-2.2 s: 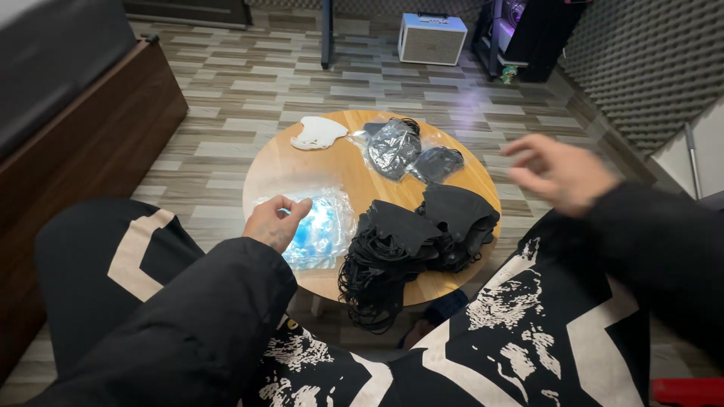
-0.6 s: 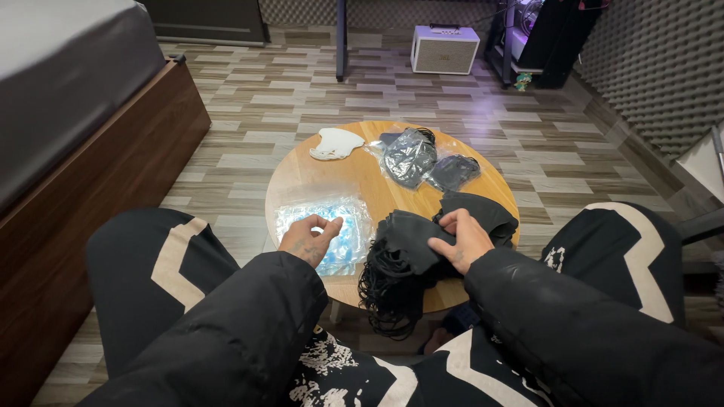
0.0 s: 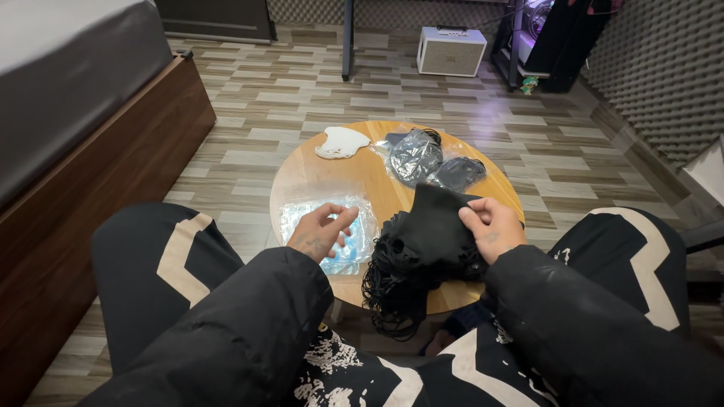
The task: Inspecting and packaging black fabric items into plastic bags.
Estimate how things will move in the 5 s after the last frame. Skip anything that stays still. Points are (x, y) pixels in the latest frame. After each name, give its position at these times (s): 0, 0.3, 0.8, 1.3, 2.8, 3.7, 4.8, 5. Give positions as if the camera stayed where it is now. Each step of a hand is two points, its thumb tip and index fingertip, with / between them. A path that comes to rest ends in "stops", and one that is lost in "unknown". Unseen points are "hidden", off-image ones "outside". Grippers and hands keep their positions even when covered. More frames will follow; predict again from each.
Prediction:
black fabric mask: (439, 224) (392, 220) (350, 225) (355, 225) hidden hidden hidden hidden
black fabric mask: hidden hidden (419, 235) (424, 236) (384, 237) (390, 233) (360, 225) (361, 222)
left hand: (357, 208)/(351, 219) (388, 210)/(384, 207) (346, 214)/(337, 222) (352, 213)/(342, 218) (378, 205)/(382, 232) (375, 203)/(383, 217) (350, 210)/(342, 218) (353, 209)/(345, 215)
right hand: (462, 212)/(466, 208) (415, 208)/(418, 200) (433, 240)/(450, 227) (427, 254)/(449, 232) (400, 209)/(402, 211) (409, 204)/(399, 209) (431, 251)/(449, 225) (445, 240)/(454, 223)

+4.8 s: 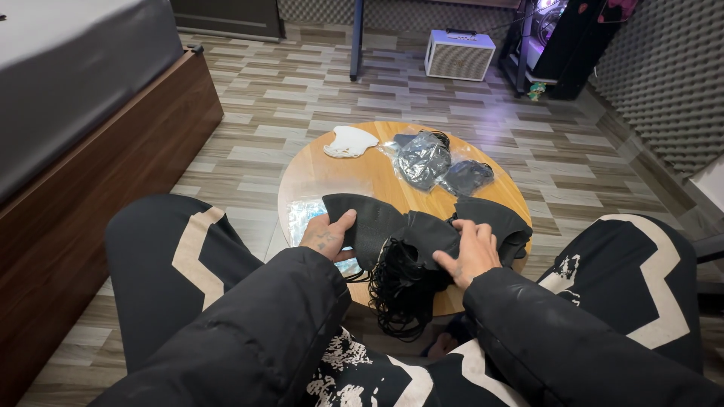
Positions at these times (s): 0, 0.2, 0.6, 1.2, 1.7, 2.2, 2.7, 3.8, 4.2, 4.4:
black fabric mask: (431, 236) (436, 235) (440, 236) (446, 224) (391, 229) (394, 233) (398, 235) (399, 236) (399, 228) (392, 220)
left hand: (360, 209)/(350, 216) (363, 207)/(354, 213) (364, 206)/(359, 211) (366, 201)/(361, 208) (381, 207)/(380, 223) (389, 195)/(387, 219) (404, 201)/(393, 202) (371, 189)/(381, 187) (396, 219)/(397, 229) (383, 212)/(379, 222)
right hand: (438, 253)/(456, 228) (451, 242)/(461, 225) (459, 237)/(460, 224) (453, 206)/(456, 196) (412, 214)/(422, 210) (410, 210)/(419, 207) (409, 212)/(411, 213) (408, 210)/(403, 221) (406, 200)/(404, 202) (428, 202)/(432, 203)

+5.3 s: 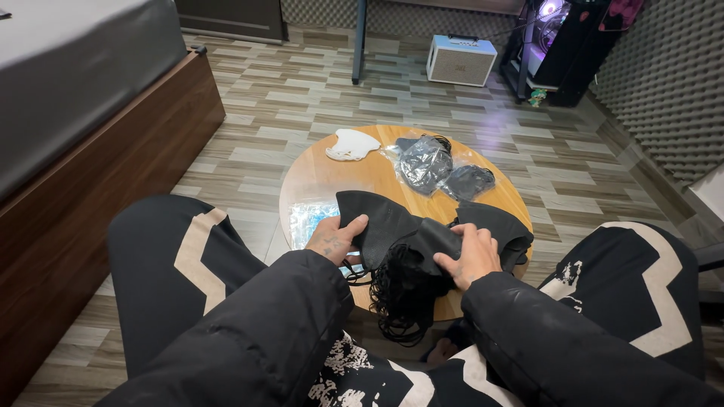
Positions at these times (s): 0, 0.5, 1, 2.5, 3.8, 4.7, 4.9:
black fabric mask: (437, 241) (455, 231) (386, 238) (402, 237) (372, 212) stops
black fabric mask: hidden hidden hidden hidden (422, 238) (435, 238) (439, 241)
left hand: (372, 214)/(368, 221) (365, 207)/(361, 215) (378, 207)/(376, 217) (372, 192)/(380, 189) (365, 203)/(363, 210) stops
right hand: (437, 258)/(457, 232) (476, 210)/(477, 200) (397, 213)/(403, 209) (414, 205)/(403, 213) (433, 252)/(443, 235) (434, 248)/(466, 226) (453, 234)/(464, 229)

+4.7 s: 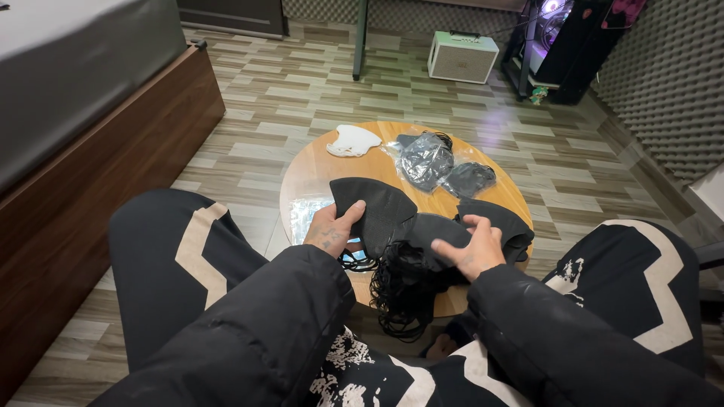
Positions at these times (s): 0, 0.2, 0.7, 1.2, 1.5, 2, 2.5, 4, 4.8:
black fabric mask: (437, 235) (441, 239) (420, 262) (397, 225) (397, 226) (405, 235) (404, 240) (395, 220) (391, 218)
left hand: (367, 203)/(365, 207) (366, 202)/(363, 207) (369, 201)/(366, 208) (385, 201)/(386, 217) (383, 176)/(382, 211) (384, 194)/(381, 202) (377, 198)/(383, 198) (382, 209)/(380, 215) (381, 209)/(379, 215)
right hand: (435, 245)/(468, 224) (454, 232)/(465, 227) (432, 238)/(428, 231) (410, 213)/(422, 210) (416, 211)/(427, 206) (426, 211)/(422, 220) (421, 216)/(414, 233) (432, 257)/(453, 228) (434, 257)/(461, 222)

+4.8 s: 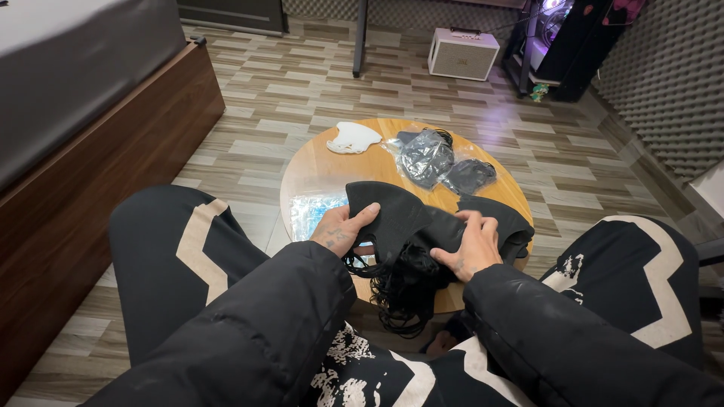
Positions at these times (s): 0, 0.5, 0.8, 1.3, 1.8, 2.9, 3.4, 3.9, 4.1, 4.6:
black fabric mask: (442, 230) (451, 223) (468, 239) (400, 227) (403, 234) (409, 225) (375, 212) stops
black fabric mask: hidden hidden hidden hidden hidden hidden (427, 235) (427, 235) (436, 235) (447, 235)
left hand: (380, 206)/(378, 212) (376, 202)/(376, 210) (374, 199)/(373, 208) (392, 210)/(393, 219) (395, 204)/(396, 214) (389, 193)/(393, 201) (374, 205)/(366, 213) stops
right hand: (434, 254)/(461, 219) (479, 202)/(479, 198) (477, 208)/(473, 204) (420, 211)/(430, 206) (417, 208)/(426, 203) (428, 195)/(423, 212) (439, 235)/(447, 226) (435, 255)/(456, 226) (434, 255)/(458, 227) (463, 225)/(470, 222)

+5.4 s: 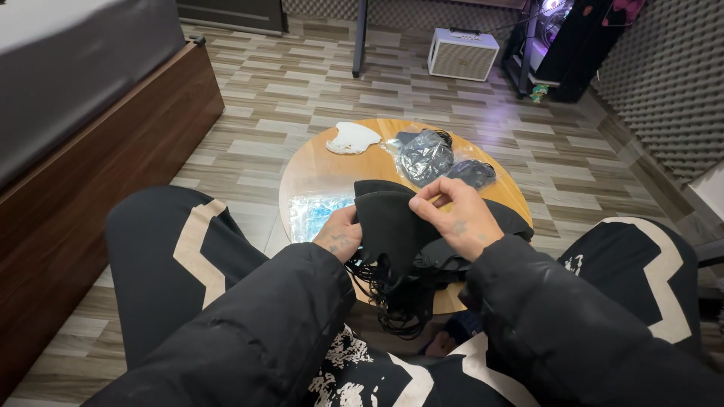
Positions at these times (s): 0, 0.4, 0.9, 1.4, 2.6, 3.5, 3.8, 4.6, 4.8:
black fabric mask: (393, 226) (398, 225) (402, 230) (404, 227) (389, 205) (387, 205) (386, 204) hidden hidden
black fabric mask: hidden hidden hidden hidden (430, 238) (439, 228) (444, 223) (395, 218) (398, 221)
left hand: (395, 212)/(390, 219) (376, 181)/(388, 212) (391, 188)/(377, 197) (371, 185)/(380, 180) (382, 204)/(379, 214) (383, 203)/(377, 211) (382, 202)/(375, 211) (401, 214)/(395, 220) (398, 207)/(398, 221)
right hand: (411, 206)/(418, 204) (419, 202)/(424, 200) (416, 204)/(414, 210) (413, 204)/(405, 215) (437, 247)/(452, 224) (456, 223)/(460, 223) (461, 213)/(461, 206) (415, 206)/(428, 201) (417, 204)/(430, 202)

